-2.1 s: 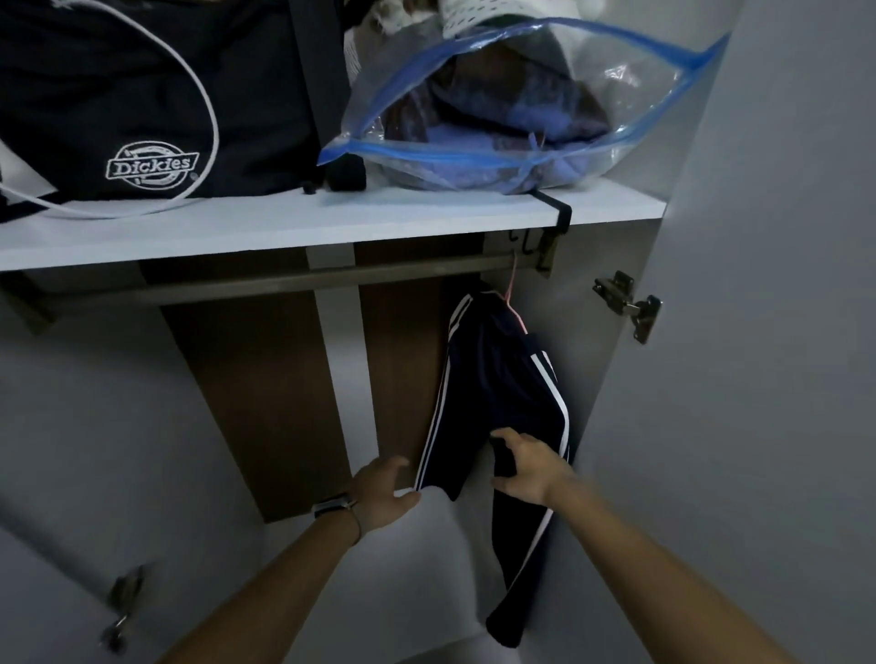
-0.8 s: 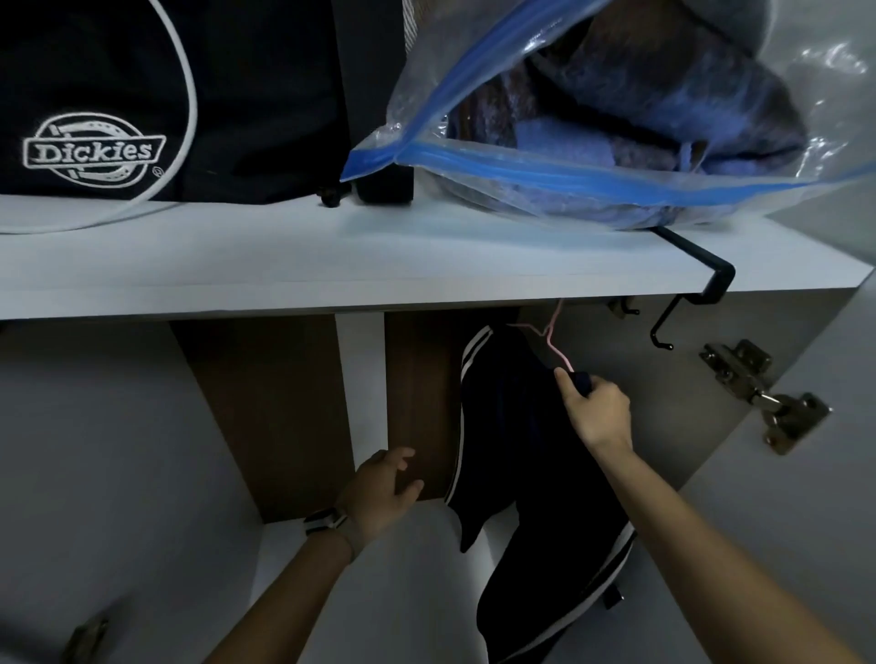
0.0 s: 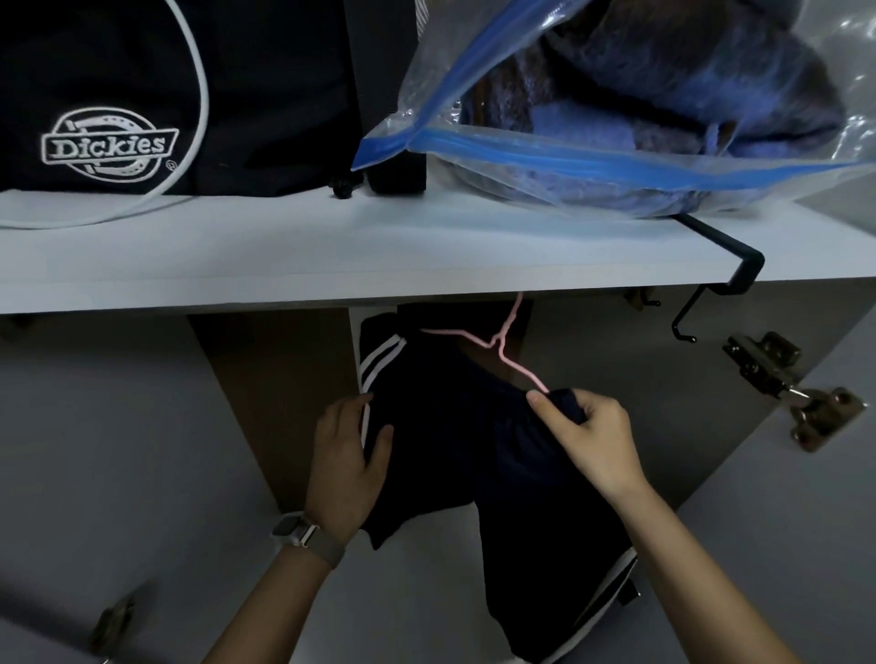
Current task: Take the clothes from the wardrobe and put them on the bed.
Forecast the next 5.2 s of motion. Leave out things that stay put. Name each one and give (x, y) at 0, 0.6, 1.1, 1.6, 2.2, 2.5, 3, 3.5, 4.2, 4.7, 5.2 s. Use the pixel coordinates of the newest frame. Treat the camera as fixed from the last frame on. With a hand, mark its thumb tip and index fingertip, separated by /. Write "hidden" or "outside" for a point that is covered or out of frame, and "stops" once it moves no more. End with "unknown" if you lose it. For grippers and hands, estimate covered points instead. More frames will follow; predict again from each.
navy track pants with white stripes on a pink hanger: (486, 472) (487, 593) outside outside outside hidden hidden hidden hidden hidden hidden
left hand: (391, 424)/(371, 397) (420, 493)/(391, 516) (553, 592)/(485, 576) outside unknown
right hand: (533, 397)/(576, 434) (573, 520)/(591, 537) outside outside unknown

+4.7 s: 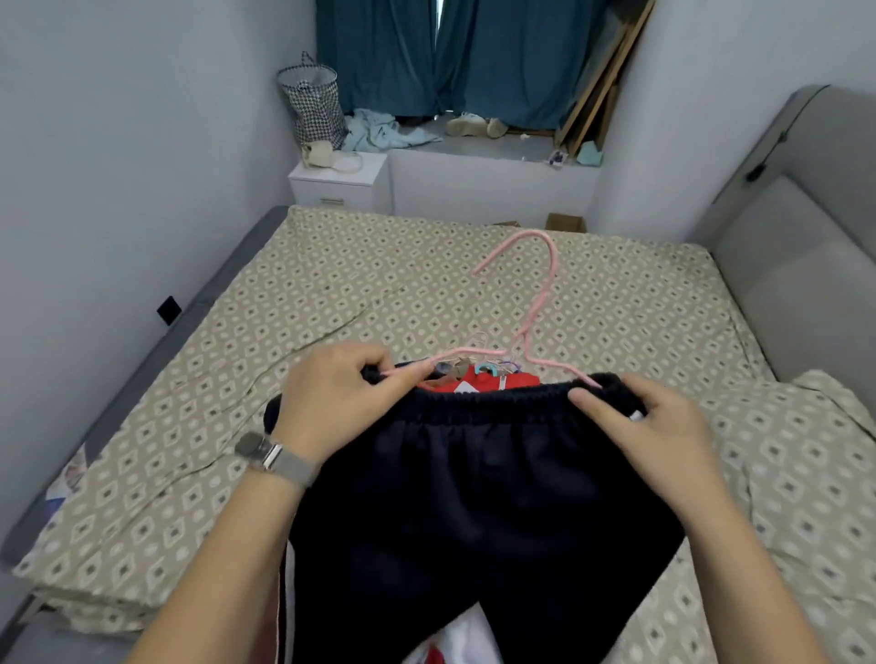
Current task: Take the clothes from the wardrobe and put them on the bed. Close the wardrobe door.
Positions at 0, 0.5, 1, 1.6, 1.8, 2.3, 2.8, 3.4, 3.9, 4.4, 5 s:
navy track pants with white stripes on a pink hanger: (479, 520) (477, 474) (459, 489) stops
left hand: (426, 363)/(377, 386) (384, 405)/(375, 395) (355, 471)/(342, 453) outside outside unknown
right hand: (569, 396)/(586, 412) (522, 370)/(530, 374) (494, 424)/(487, 410) (369, 595)/(347, 579) outside unknown

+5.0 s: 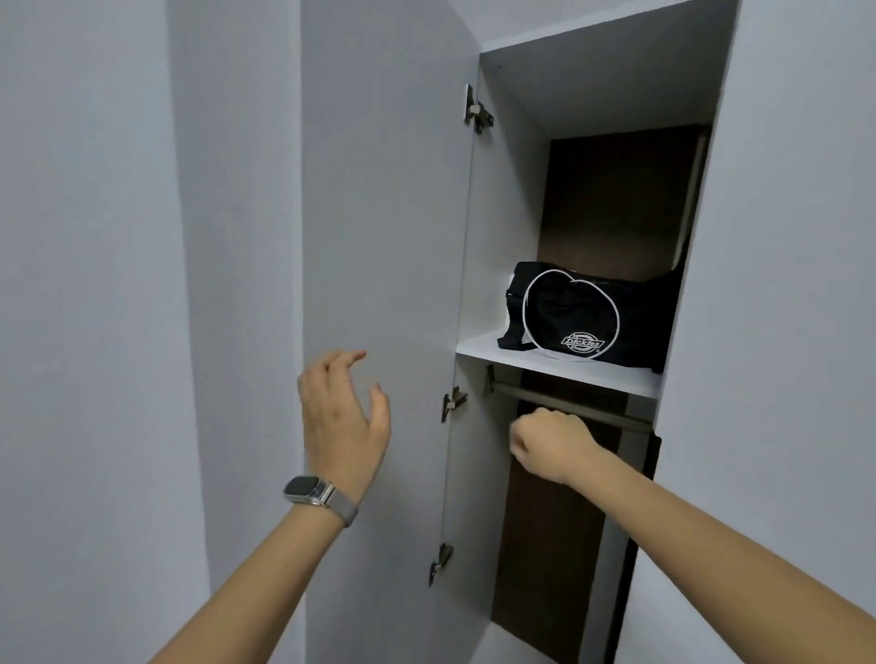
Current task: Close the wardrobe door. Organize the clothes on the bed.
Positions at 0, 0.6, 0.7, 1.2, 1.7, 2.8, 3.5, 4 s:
plain white wardrobe door: (383, 315) (382, 302) (387, 309) (489, 370) (535, 352) (557, 352) hidden hidden
left hand: (371, 386)/(361, 357) (315, 432)/(316, 439) (323, 438)/(327, 447) (504, 469)/(491, 423) (547, 483)/(587, 445) (661, 487)/(696, 489) outside unknown
right hand: (521, 443)/(522, 441) (314, 387)/(321, 360) (324, 388)/(336, 368) (492, 406)/(509, 407) (611, 407)/(619, 349) (714, 412)/(706, 385) unknown

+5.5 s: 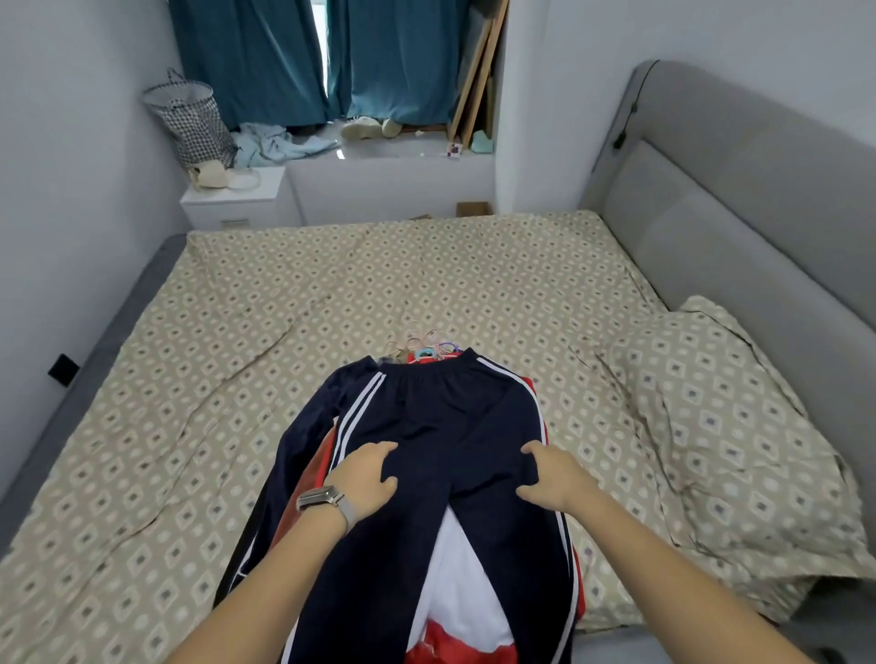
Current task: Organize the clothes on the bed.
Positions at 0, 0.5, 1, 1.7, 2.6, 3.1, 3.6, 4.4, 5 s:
navy track pants with white stripes on a pink hanger: (452, 465) (452, 465) (452, 465) (451, 477) (456, 468) (443, 595) outside outside outside
left hand: (396, 477)/(395, 439) (416, 411)/(408, 387) (423, 394)/(413, 379) (421, 407)/(405, 394) (371, 415)/(330, 389) (325, 595)/(324, 585) outside unknown
right hand: (518, 489)/(523, 446) (512, 414)/(519, 387) (480, 393)/(481, 368) (456, 370)/(473, 374) (481, 391)/(515, 397) (490, 506)/(522, 500) (377, 612)/(408, 576) outside outside

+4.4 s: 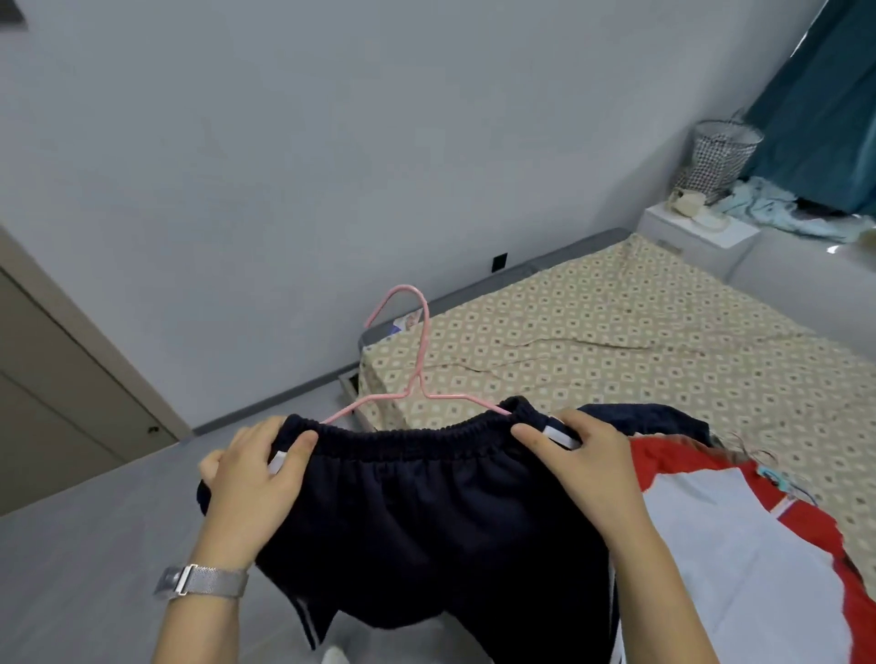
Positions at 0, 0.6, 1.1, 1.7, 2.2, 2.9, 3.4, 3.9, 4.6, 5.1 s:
navy track pants with white stripes on a pink hanger: (431, 534) (291, 410) (355, 346) (420, 318) (459, 315) (484, 352) (499, 362) stops
left hand: (313, 428)/(312, 446) (187, 300)/(183, 325) (298, 241)/(286, 249) (390, 215)/(385, 221) (457, 210)/(455, 218) (504, 254)/(505, 246) (487, 292)/(497, 284) (532, 377)/(549, 368) (651, 451)/(667, 437) (701, 451)/(707, 438)
right hand: (514, 426)/(570, 451) (354, 332)/(394, 355) (414, 276)/(434, 294) (478, 256)/(486, 268) (520, 250)/(524, 260) (544, 295)/(572, 293) (523, 334)/(540, 340) (571, 451)/(615, 460) (726, 600)/(790, 620) (808, 598)/(860, 612)

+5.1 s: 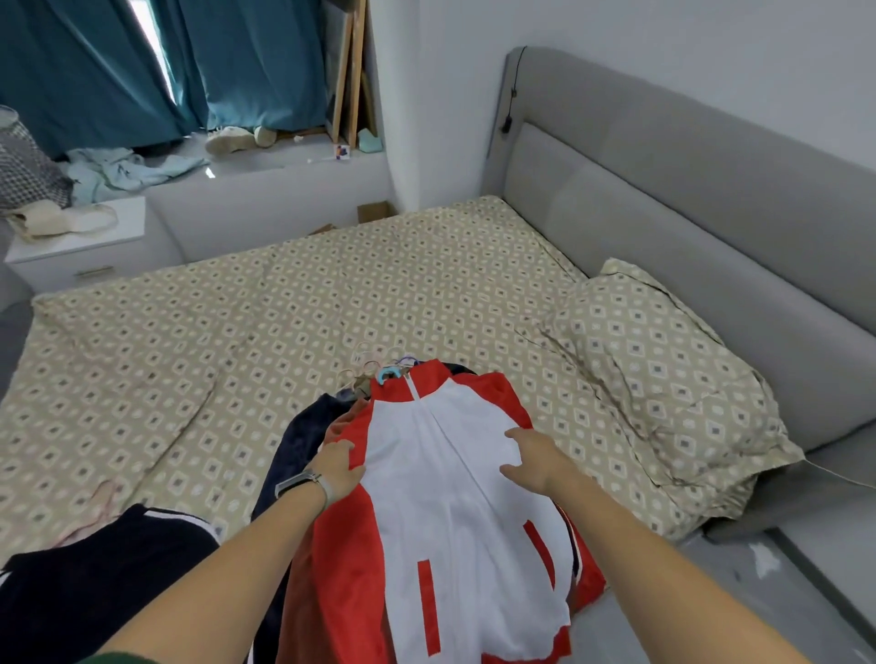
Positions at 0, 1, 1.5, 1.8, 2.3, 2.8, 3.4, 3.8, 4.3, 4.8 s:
red and white zip jacket on a blue hanger: (445, 520) (445, 520) (442, 476) (443, 475) (462, 482) (565, 601) (791, 647) outside (832, 461) (762, 406)
left hand: (362, 464)/(349, 442) (377, 417)/(370, 400) (380, 429)/(359, 431) (384, 425)/(375, 429) (391, 434)/(375, 453) (490, 571)/(468, 606) (738, 568)/(730, 589) (874, 514)/(857, 528) (793, 414)/(783, 425) (740, 357)/(702, 367)
right hand: (501, 464)/(508, 428) (466, 382)/(463, 361) (453, 389)/(456, 386) (451, 391)/(455, 385) (473, 400)/(506, 386) (642, 526)/(698, 507) outside outside outside (812, 346)/(873, 332)

